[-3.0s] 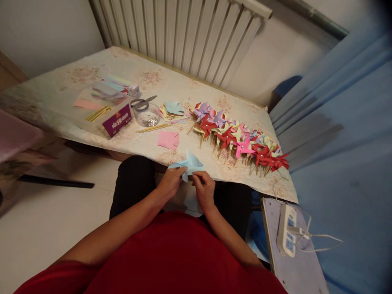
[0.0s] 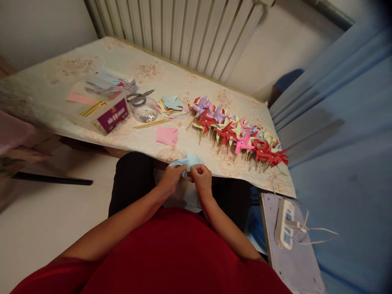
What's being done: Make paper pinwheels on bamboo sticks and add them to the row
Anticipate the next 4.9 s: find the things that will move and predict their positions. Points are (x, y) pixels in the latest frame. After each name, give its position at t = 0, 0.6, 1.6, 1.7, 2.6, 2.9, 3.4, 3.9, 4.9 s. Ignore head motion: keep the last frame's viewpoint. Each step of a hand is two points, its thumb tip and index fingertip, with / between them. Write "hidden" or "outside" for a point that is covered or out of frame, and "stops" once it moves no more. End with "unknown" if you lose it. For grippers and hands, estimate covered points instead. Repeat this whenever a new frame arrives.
light blue paper pinwheel: (189, 162) (192, 170) (190, 177) (191, 176) (190, 166) (190, 165) (190, 166) (188, 163) (191, 162)
left hand: (188, 165)/(187, 166) (189, 171)/(190, 171) (190, 181)/(191, 179) (191, 178)/(190, 176) (191, 168)/(191, 170) (190, 169)/(190, 170) (190, 169)/(190, 170) (187, 164)/(187, 165) (190, 166)/(189, 169)
right hand: (191, 167)/(193, 171) (209, 161)/(206, 155) (192, 177)/(193, 181) (192, 176)/(193, 178) (191, 168)/(192, 170) (192, 169)/(193, 171) (192, 170)/(192, 170) (202, 173)/(200, 170) (194, 169)/(195, 173)

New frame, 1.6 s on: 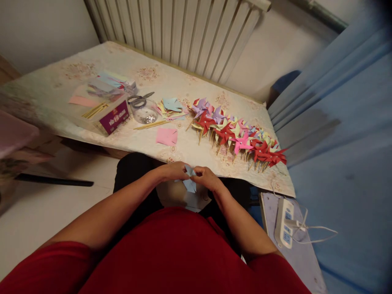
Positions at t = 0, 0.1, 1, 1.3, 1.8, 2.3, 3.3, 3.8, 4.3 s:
light blue paper pinwheel: (190, 176) (190, 175) (190, 165) (190, 165) (189, 165) (188, 162) stops
left hand: (189, 180)/(191, 178) (190, 177)/(190, 176) (191, 168)/(190, 170) (190, 169)/(189, 169) (190, 169)/(190, 170) (187, 164)/(187, 164) (190, 166)/(189, 168) stops
right hand: (191, 177)/(192, 180) (192, 175)/(192, 177) (191, 168)/(191, 169) (191, 169)/(192, 171) (192, 169)/(192, 170) (202, 173)/(199, 170) (194, 168)/(194, 172) stops

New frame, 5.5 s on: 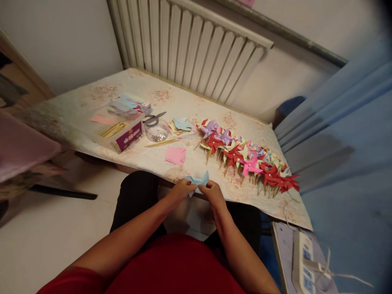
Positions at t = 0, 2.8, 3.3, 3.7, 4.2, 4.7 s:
light blue paper pinwheel: (198, 182) hidden (186, 140) (189, 142) stops
left hand: (200, 186)/(197, 189) (184, 139)/(190, 146) (187, 143)/(187, 145) stops
right hand: (199, 185)/(198, 186) (155, 125)/(153, 126) (182, 146)/(183, 148) (200, 175)/(197, 176) stops

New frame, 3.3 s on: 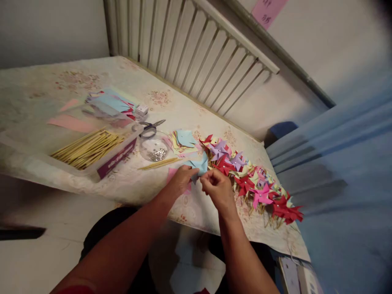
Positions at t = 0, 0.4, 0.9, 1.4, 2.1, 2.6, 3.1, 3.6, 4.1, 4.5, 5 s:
light blue paper pinwheel: (200, 167) (204, 170) stops
small silver pin: hidden hidden hidden hidden hidden hidden hidden hidden (213, 181) (207, 174) (206, 175)
left hand: (202, 171)/(201, 173) (204, 172)/(201, 173) (204, 172)/(202, 173) (205, 171)/(204, 172) (205, 172)/(203, 175) (205, 172)/(204, 173) (205, 172)/(204, 172) (205, 172)/(203, 174) (207, 175)/(204, 176) stops
right hand: (202, 180)/(202, 182) (210, 209)/(206, 210) (207, 207)/(205, 209) (208, 206)/(206, 207) (206, 208)/(203, 207) (206, 206)/(203, 206) (206, 207)/(203, 206) (205, 207)/(202, 206) (215, 183)/(213, 183) (209, 176)/(206, 177) (208, 176)/(206, 178)

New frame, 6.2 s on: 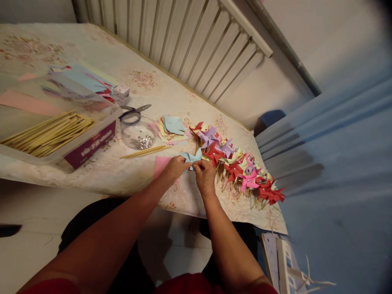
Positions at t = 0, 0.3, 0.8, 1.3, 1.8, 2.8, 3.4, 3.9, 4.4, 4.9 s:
light blue paper pinwheel: (193, 158) (192, 158) (192, 158) (191, 157) (190, 155) (188, 154) (187, 153) (186, 152) stops
left hand: (193, 164)/(192, 165) (193, 165)/(191, 165) (191, 164)/(189, 165) (189, 163)/(188, 164) (187, 162)/(185, 164) (185, 160)/(184, 162) stops
right hand: (196, 164)/(193, 168) (196, 164)/(192, 167) (195, 164)/(192, 167) (193, 163)/(190, 166) (192, 162)/(190, 165) (191, 160)/(189, 164) stops

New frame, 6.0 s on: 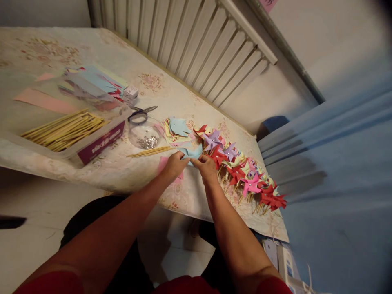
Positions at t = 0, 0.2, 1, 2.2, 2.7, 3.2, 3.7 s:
light blue paper pinwheel: (191, 154) (191, 153) (192, 155) (193, 157) (194, 157) (195, 181) (191, 191)
left hand: (188, 159)/(185, 161) (188, 159)/(186, 161) (192, 161)/(190, 162) (196, 163)/(194, 160) (196, 162)/(194, 160) (192, 181)/(189, 177) (189, 191)/(188, 186)

